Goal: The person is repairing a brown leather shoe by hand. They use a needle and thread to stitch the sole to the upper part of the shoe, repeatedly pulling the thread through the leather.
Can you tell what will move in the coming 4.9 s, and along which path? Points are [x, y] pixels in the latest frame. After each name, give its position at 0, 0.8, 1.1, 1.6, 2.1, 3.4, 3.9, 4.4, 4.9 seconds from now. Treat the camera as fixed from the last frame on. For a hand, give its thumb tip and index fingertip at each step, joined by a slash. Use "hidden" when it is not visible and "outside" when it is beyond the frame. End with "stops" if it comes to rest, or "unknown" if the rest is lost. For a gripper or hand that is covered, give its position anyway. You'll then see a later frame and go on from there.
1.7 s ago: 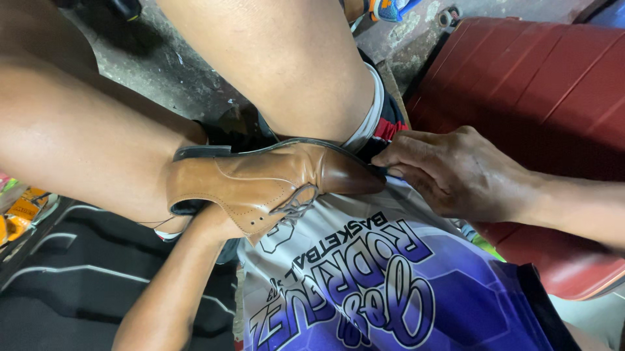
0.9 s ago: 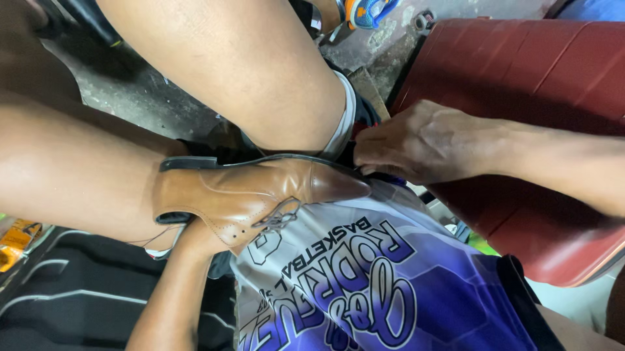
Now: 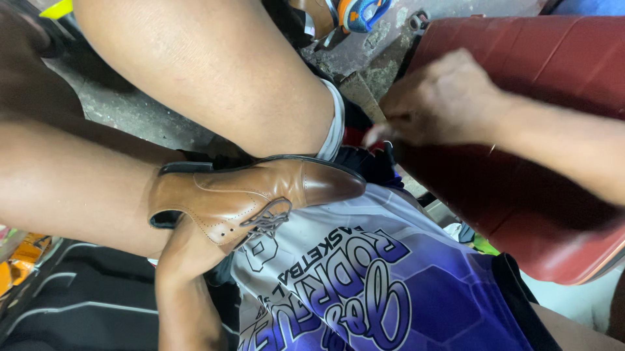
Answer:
brown leather shoe: [249, 198] [244, 191] [241, 189] [241, 190] [241, 195] [239, 199] [236, 185] [247, 195] [249, 198]
stitching awl: hidden hidden hidden hidden hidden [421, 122] [462, 130] hidden hidden
dark sewing thread: hidden hidden hidden hidden hidden [387, 151] [357, 188] [373, 198] [378, 205]
left hand: [250, 222]/[247, 202] [361, 155]/[356, 148] [353, 163]/[350, 153] [345, 189]/[353, 149] [346, 163]/[341, 158] [355, 202]/[379, 130] [356, 190]/[340, 122] [372, 203]/[355, 125] [384, 211]/[347, 105]
right hand: [372, 146]/[411, 120] [386, 175]/[397, 140] [394, 180]/[396, 171] [388, 175]/[410, 156] [384, 169]/[415, 153] [405, 147]/[404, 158] [414, 164]/[416, 157] [381, 175]/[380, 155] [438, 109]/[420, 90]

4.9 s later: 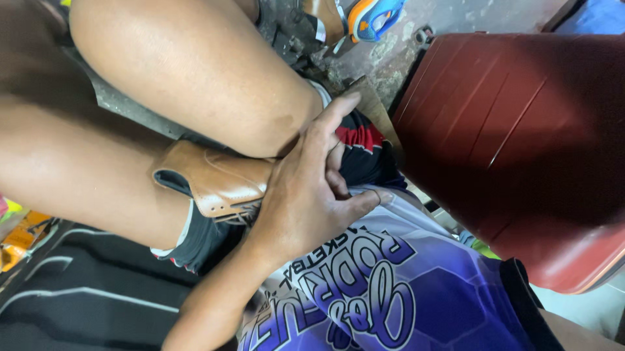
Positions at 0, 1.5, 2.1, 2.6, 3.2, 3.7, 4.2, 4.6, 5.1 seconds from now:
brown leather shoe: [246, 183] [257, 176] [246, 202] [262, 178] [248, 182] [240, 195] [244, 190] [239, 191] [238, 200]
stitching awl: hidden hidden hidden [375, 148] [377, 137] [365, 155] [363, 154] [362, 153] [358, 158]
dark sewing thread: [378, 197] hidden hidden hidden [200, 226] [177, 231] [154, 236] [134, 241] hidden
left hand: [383, 202]/[348, 91] [188, 175]/[195, 170] [245, 223]/[245, 212] [176, 245]/[177, 243] [202, 235]/[196, 239] [219, 240]/[201, 249] [67, 269]/[67, 291] [206, 238]/[205, 231] [217, 242]/[220, 231]
right hand: [443, 99]/[425, 80] [342, 219]/[323, 156] [341, 201]/[318, 168] [358, 182]/[337, 145] [364, 175]/[339, 136] [352, 190]/[334, 152] [339, 188]/[323, 157] [349, 189]/[326, 155] [348, 196]/[321, 164]

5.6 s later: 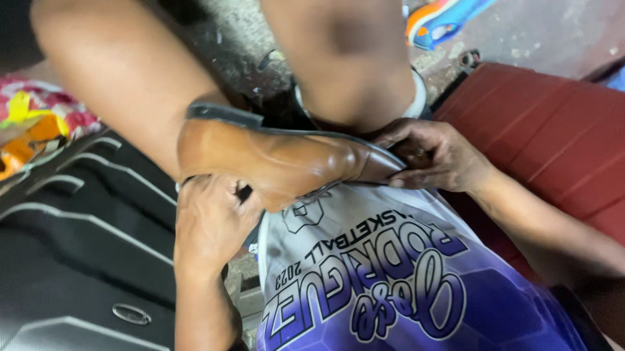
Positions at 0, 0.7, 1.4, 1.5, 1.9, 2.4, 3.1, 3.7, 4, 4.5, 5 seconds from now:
brown leather shoe: [283, 159] [278, 168] [277, 170] [276, 171] [274, 169] [264, 175] [275, 170] [280, 172] [275, 191] [288, 178] [304, 169]
stitching awl: [415, 156] [409, 162] [411, 159] [408, 161] [407, 161] [422, 142] [450, 106] [409, 118] [388, 133] [389, 136] [387, 165]
left hand: [260, 182]/[255, 180] [274, 174]/[253, 162] [259, 187]/[260, 164] [260, 185]/[259, 162] [263, 186]/[258, 161] [270, 192]/[259, 166] [238, 173]/[240, 154] [276, 207]/[259, 175] [264, 216]/[256, 188] [219, 229]/[207, 215] [367, 219]/[346, 186]
right hand: [396, 186]/[379, 149] [376, 190]/[364, 154] [384, 190]/[366, 150] [374, 191]/[360, 153] [377, 190]/[361, 150] [437, 196]/[415, 109] [436, 116]/[434, 139] [399, 130]/[409, 150] [371, 145]/[397, 162] [373, 149]/[396, 167] [419, 136]/[406, 171]

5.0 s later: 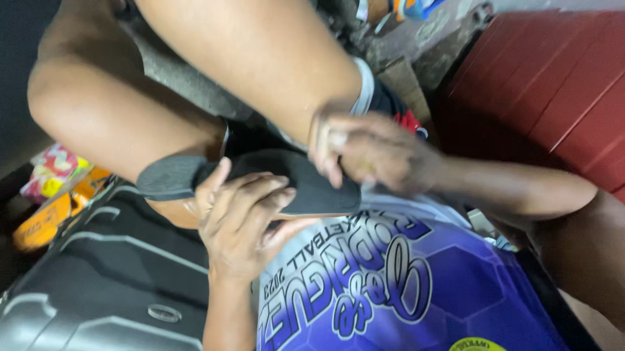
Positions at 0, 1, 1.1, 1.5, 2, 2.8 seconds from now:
brown leather shoe: [249, 185] [247, 194] [246, 193] [247, 189] [233, 191] [215, 187]
stitching awl: [332, 165] [333, 222] [332, 219] [338, 210] [336, 204] [334, 181]
left hand: [321, 218]/[289, 193] [310, 231]/[270, 218] [310, 228]/[272, 216] [313, 221]/[284, 205] [321, 223]/[293, 185] [329, 191]/[302, 161]
right hand: [340, 138]/[337, 171] [377, 214]/[330, 213] [380, 210]/[334, 208] [380, 205]/[330, 202] [398, 211]/[338, 193] [364, 184]/[336, 174]

